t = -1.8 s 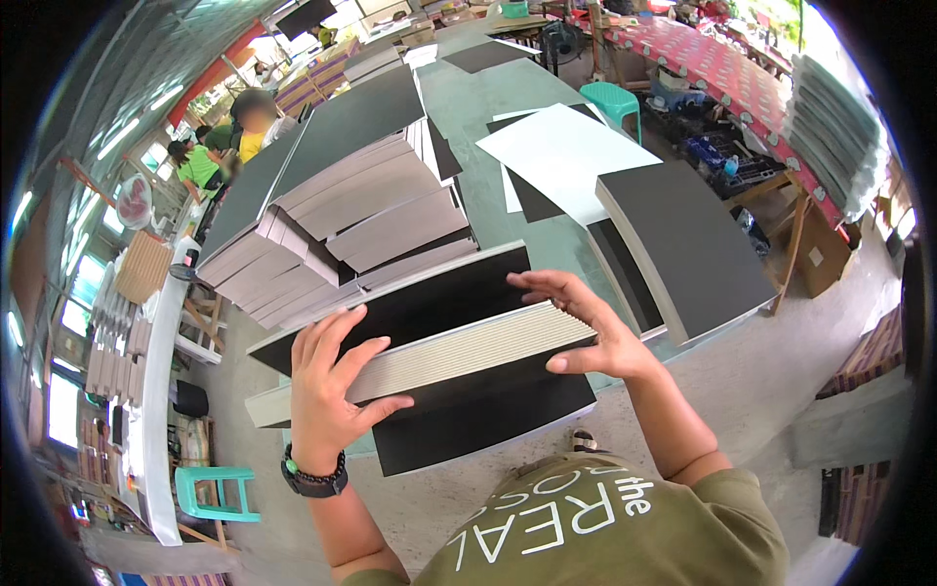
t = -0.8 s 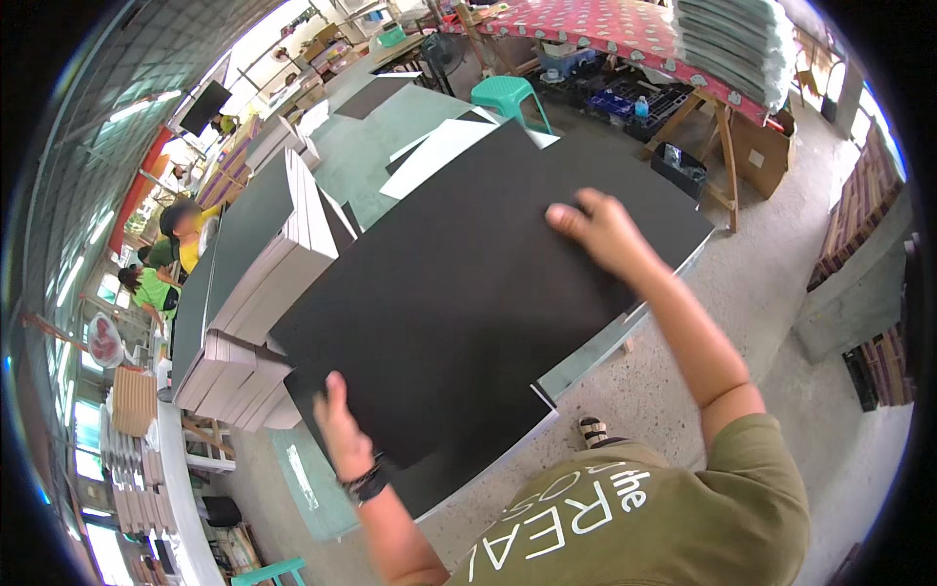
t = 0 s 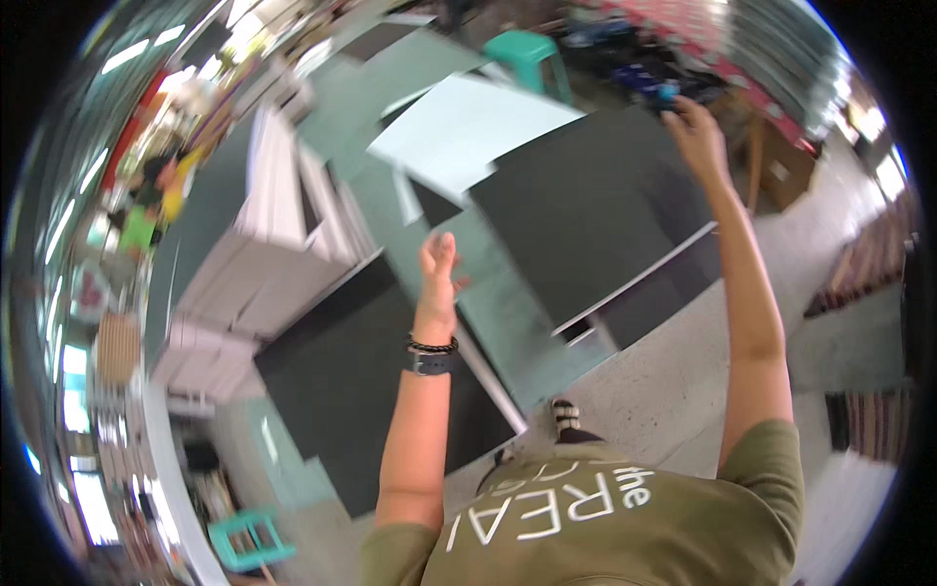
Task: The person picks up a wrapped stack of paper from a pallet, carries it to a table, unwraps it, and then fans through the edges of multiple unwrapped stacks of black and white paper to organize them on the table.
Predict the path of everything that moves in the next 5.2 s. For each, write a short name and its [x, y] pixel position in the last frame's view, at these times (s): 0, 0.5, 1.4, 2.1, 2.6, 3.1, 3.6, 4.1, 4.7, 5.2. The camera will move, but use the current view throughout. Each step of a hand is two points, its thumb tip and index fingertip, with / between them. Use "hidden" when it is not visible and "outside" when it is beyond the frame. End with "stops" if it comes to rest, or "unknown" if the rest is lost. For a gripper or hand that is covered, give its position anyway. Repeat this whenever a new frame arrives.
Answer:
stack of black-faced paper boards: [344, 359] [353, 361] [396, 448] [343, 416] [353, 424] [313, 457] stops
left hand: [447, 239]/[449, 240] [296, 417]/[297, 418] [320, 454]/[334, 452] [282, 471]/[269, 445] [289, 482]/[278, 467] [297, 441]/[284, 433] stops
right hand: [666, 120]/[672, 104] [442, 344]/[449, 314] [494, 463]/[523, 436] [438, 404]/[438, 353] [452, 396]/[448, 378] [447, 443]/[443, 371] [451, 455]/[446, 389] [441, 459]/[442, 375] [442, 459]/[432, 382] [444, 456]/[437, 388]

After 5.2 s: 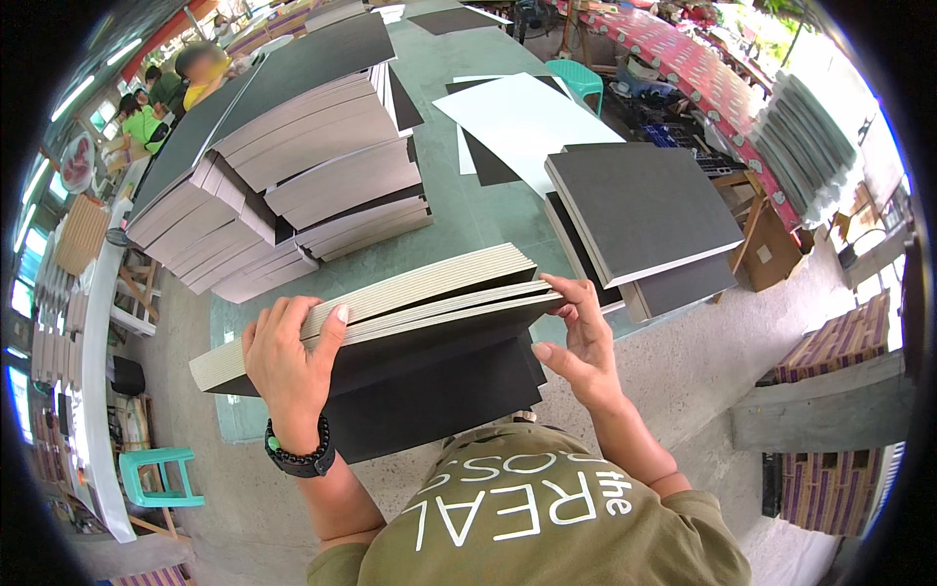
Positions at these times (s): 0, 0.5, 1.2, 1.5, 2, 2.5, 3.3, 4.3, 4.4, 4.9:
stack of black-faced paper boards: [398, 318] [392, 324] [386, 322] [389, 336] [403, 318] [652, 170] [647, 209] stops
thin stack of black-faced paper boards: hidden hidden hidden [416, 251] [416, 251] [416, 251] [416, 251] [416, 251] [416, 251] [389, 301]
left hand: [343, 311]/[314, 309] [343, 313]/[317, 314] [339, 303]/[312, 303] [216, 384]/[169, 377] [233, 368]/[221, 349] [536, 136]/[507, 143] [514, 139]/[535, 142] [467, 220]/[446, 201] [358, 264]/[333, 253] [311, 344]/[289, 351]
right hand: [537, 352]/[547, 279] [541, 343]/[536, 263] [535, 337]/[531, 260] [508, 320]/[510, 271] [517, 282]/[530, 224] [684, 108]/[701, 98] [736, 224]/[728, 228] [738, 339]/[732, 339] [675, 378]/[667, 382] [492, 307]/[497, 289]

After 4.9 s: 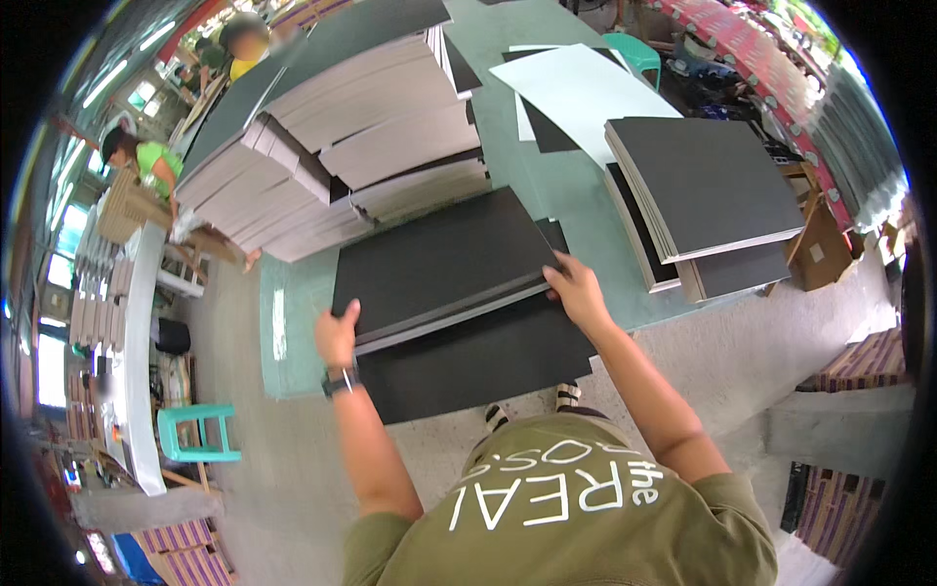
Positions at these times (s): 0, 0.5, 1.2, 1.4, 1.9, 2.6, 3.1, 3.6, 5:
thin stack of black-faced paper boards: [444, 264] [468, 332] hidden hidden hidden hidden hidden hidden hidden
thick stack of black-faced paper boards: [476, 359] [479, 365] [466, 327] [445, 297] [449, 292] [465, 282] [473, 290] stops
left hand: [362, 304]/[340, 310] [371, 341]/[372, 335] [351, 353]/[368, 344] [320, 372]/[326, 349] [318, 350]/[297, 316] [435, 285]/[389, 232] [457, 297]/[410, 239] [452, 291]/[410, 241] [443, 275]/[413, 236]
right hand: [548, 276]/[553, 258] [558, 284]/[572, 275] [542, 287]/[557, 254] [540, 300]/[543, 226] [561, 286]/[560, 224] [586, 292]/[592, 232] [606, 321]/[616, 253] [605, 328]/[620, 261] [620, 309]/[618, 256]

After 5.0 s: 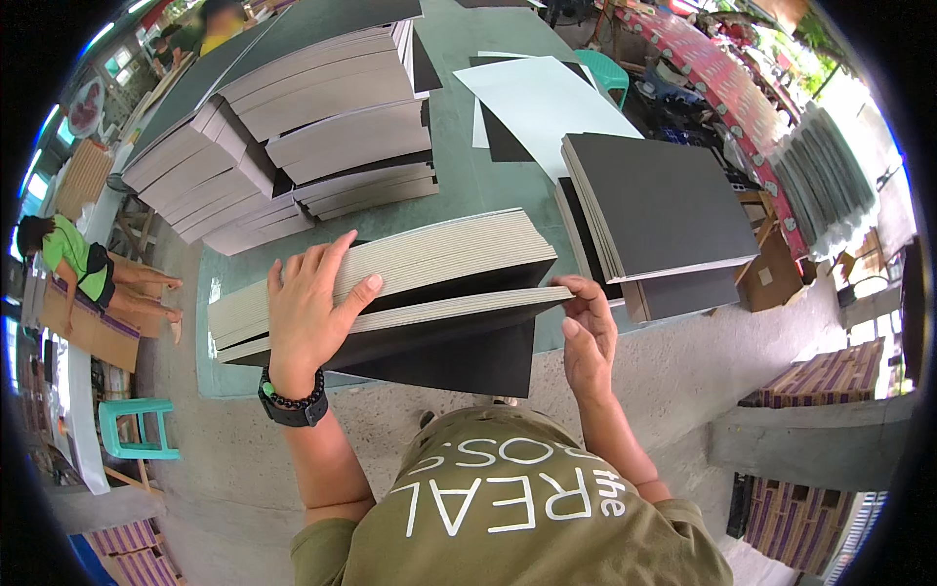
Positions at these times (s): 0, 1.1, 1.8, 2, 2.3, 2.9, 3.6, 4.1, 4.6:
right hand: [562, 327]/[563, 272] [567, 312]/[563, 251] [547, 322]/[560, 260] [559, 316]/[558, 259] [554, 308]/[549, 245] [558, 306]/[552, 249] [543, 299]/[547, 260] [547, 293]/[542, 236] [558, 287]/[542, 234]

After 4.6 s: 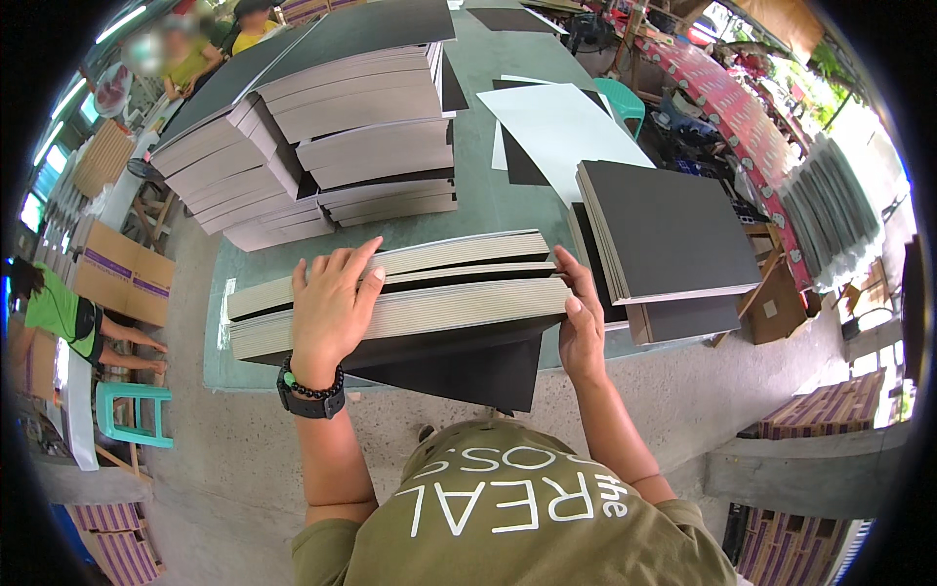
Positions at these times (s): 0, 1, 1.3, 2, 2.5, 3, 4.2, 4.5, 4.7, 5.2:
thick stack of black-faced paper boards: [413, 302] [410, 296] [408, 298] [408, 302] [413, 300] [419, 300] [431, 296] stops
left hand: [378, 272]/[374, 241] [364, 261]/[366, 238] [365, 261]/[366, 239] [367, 263]/[366, 239] [394, 293]/[387, 266] [405, 304]/[387, 280] [402, 293]/[383, 277] stops
right hand: [568, 302]/[555, 253] [558, 303]/[557, 250] [555, 304]/[555, 239] [550, 310]/[552, 247] [548, 318]/[544, 245] [552, 317]/[556, 243] [565, 358]/[575, 291] [563, 363]/[574, 293] [562, 357]/[573, 298] [569, 347]/[571, 284]

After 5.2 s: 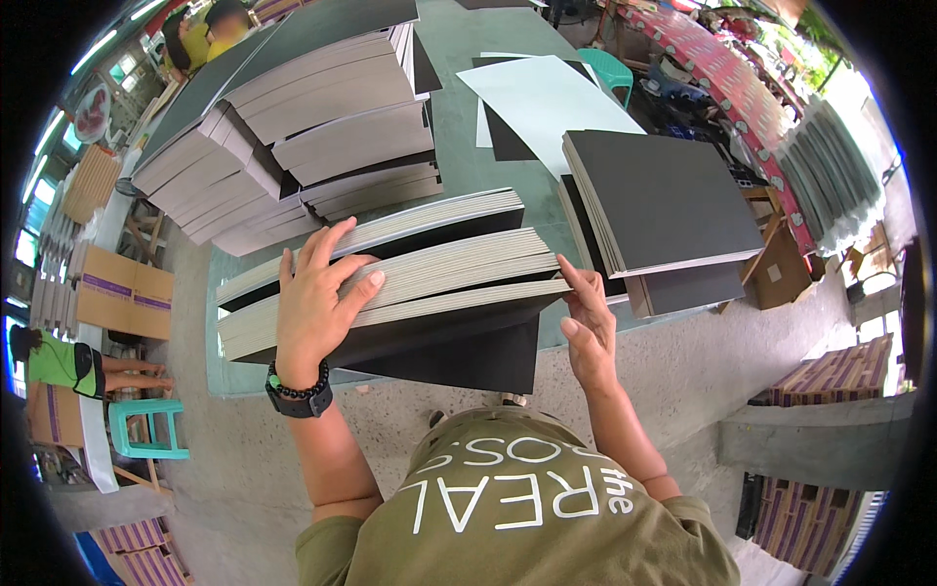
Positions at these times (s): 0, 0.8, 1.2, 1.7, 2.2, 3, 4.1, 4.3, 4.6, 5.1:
thick stack of black-faced paper boards: [413, 283] [413, 280] [411, 282] [409, 282] [410, 283] [403, 286] [403, 288] [404, 287] [405, 287] [394, 278]
right hand: [561, 328]/[560, 261] [555, 326]/[559, 259] [560, 310]/[553, 249] [556, 313]/[551, 249] [558, 309]/[548, 244] [550, 291]/[541, 237] [554, 267]/[529, 216] [554, 259]/[530, 218] [559, 248]/[525, 206] [542, 294]/[528, 212]

